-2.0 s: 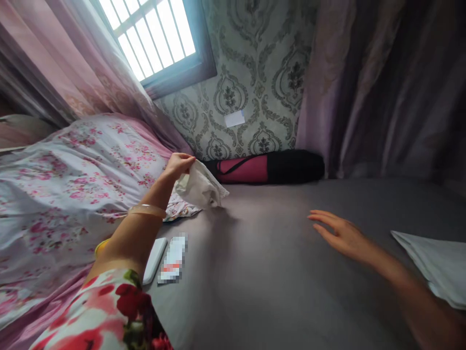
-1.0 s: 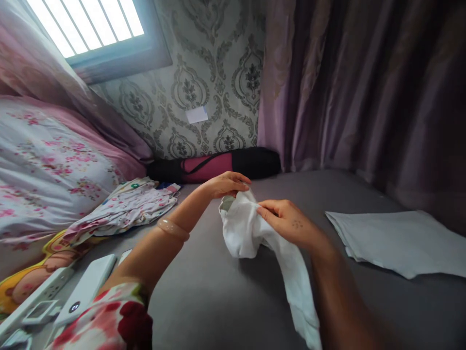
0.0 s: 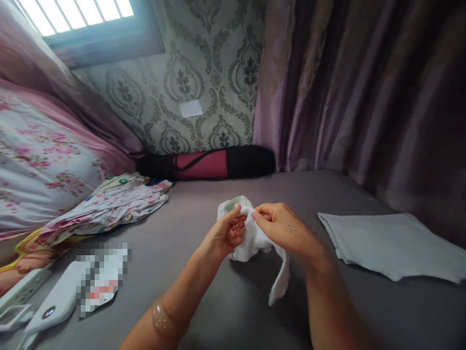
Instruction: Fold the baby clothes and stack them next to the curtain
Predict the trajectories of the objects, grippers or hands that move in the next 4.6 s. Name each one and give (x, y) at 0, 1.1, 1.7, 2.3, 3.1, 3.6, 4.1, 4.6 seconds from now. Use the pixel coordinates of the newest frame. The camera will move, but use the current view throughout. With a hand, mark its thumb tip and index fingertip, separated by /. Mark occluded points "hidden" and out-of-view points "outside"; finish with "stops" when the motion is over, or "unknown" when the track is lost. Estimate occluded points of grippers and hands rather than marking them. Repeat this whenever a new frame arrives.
white baby shirt with bear print: (252, 237) (199, 246) (224, 236) (218, 230) (216, 201) (224, 185) (216, 200) (207, 203)
left hand: (244, 204)/(244, 217) (204, 142)/(202, 156) (191, 192)/(194, 188) (194, 198)/(192, 198) (195, 166)/(196, 170) (190, 160)/(194, 163) (188, 155)/(192, 159) (168, 172)/(170, 167)
right hand: (253, 213)/(252, 223) (253, 220)/(237, 203) (253, 202)/(249, 204) (244, 189)/(248, 192) (248, 165)/(251, 166) (242, 162)/(248, 166) (237, 155)/(242, 160) (242, 161)/(246, 169)

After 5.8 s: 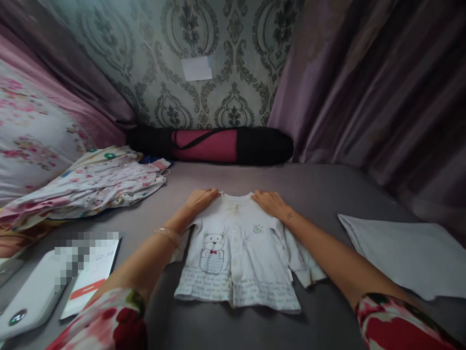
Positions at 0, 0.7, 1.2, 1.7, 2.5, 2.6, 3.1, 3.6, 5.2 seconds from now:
white baby shirt with bear print: (237, 251) (234, 239) (233, 233) (236, 230) stops
left hand: (220, 195)/(215, 197) (226, 186)/(221, 188) (225, 184)/(219, 185) (252, 193)/(254, 191) (271, 203)/(272, 196) (275, 207)/(271, 196) (271, 210)/(270, 196) (278, 210)/(271, 195) (181, 225)/(175, 221)
right hand: (253, 198)/(256, 198) (248, 189)/(250, 190) (248, 184)/(250, 185) (296, 218)/(299, 225) (320, 206)/(319, 204) (320, 211)/(317, 208) (270, 201)/(268, 193) (289, 211)/(290, 203) (212, 197)/(217, 186)

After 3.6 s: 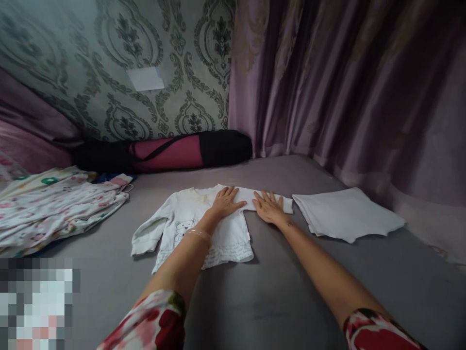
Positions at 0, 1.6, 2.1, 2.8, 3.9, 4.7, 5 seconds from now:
left hand: (244, 201)/(238, 189) (149, 236)/(143, 235) (116, 230)/(124, 224) (115, 215)/(113, 217) (105, 219)/(102, 218) (152, 208)/(147, 202) (154, 216)/(155, 220)
right hand: (253, 200)/(255, 193) (180, 202)/(186, 191) (181, 204)/(186, 193) (163, 207)/(168, 196) (123, 224)/(126, 214) (225, 199)/(221, 198) (250, 231)/(255, 242)

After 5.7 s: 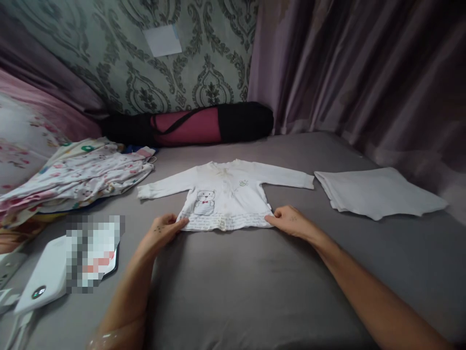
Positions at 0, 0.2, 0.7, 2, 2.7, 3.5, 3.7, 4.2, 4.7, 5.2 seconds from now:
left hand: (192, 218)/(180, 228) (190, 219)/(177, 228) (189, 203)/(178, 217) (193, 187)/(189, 191) (188, 189)/(182, 194) (215, 207)/(214, 193) (208, 224)/(210, 205) (220, 232)/(221, 224) (224, 226)/(223, 229) (226, 231)/(227, 233)
right hand: (267, 217)/(277, 225) (268, 217)/(278, 225) (262, 190)/(271, 203) (261, 181)/(264, 182) (263, 183)/(268, 184) (245, 208)/(244, 193) (255, 228)/(249, 210) (237, 230)/(230, 226) (235, 230)/(227, 226) (234, 216)/(228, 217)

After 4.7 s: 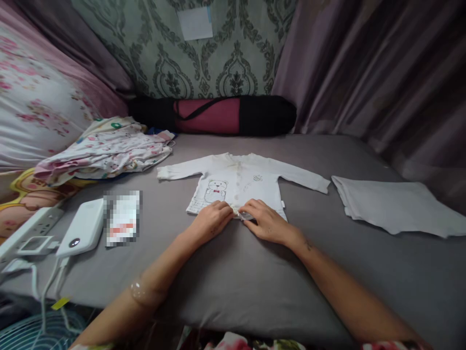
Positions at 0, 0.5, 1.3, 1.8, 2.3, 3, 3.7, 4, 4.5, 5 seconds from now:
left hand: (235, 215)/(233, 218) (237, 219)/(237, 222) (240, 189)/(245, 187) (229, 179)/(227, 171) (211, 204)/(211, 188) (226, 180)/(221, 170) (222, 202)/(218, 187) (218, 203)/(214, 189) (218, 198)/(215, 185) (232, 178)/(233, 173)
right hand: (245, 220)/(238, 215) (246, 206)/(240, 207) (230, 245)/(225, 219) (252, 181)/(252, 170) (251, 242)/(241, 220) (232, 181)/(236, 169) (246, 198)/(249, 183) (256, 204)/(258, 189) (237, 211)/(236, 192) (300, 162)/(298, 165)

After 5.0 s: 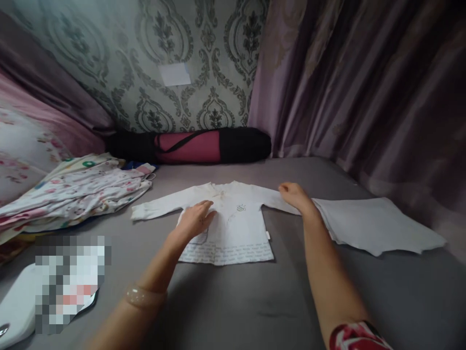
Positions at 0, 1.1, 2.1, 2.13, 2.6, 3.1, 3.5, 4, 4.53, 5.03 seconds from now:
white baby shirt with bear print: (222, 221) (232, 221) (227, 223) (227, 224) (225, 225) (223, 225) (221, 225) stops
left hand: (214, 212)/(215, 205) (260, 206)/(254, 188) unknown
right hand: (278, 189)/(278, 191) (287, 167)/(287, 171) (255, 174)/(243, 177) (260, 173)/(248, 175) (250, 190)/(250, 184) (244, 198)/(249, 188) (242, 195)/(248, 185) (238, 196)/(246, 186) (218, 201)/(220, 192) (206, 205)/(208, 195)

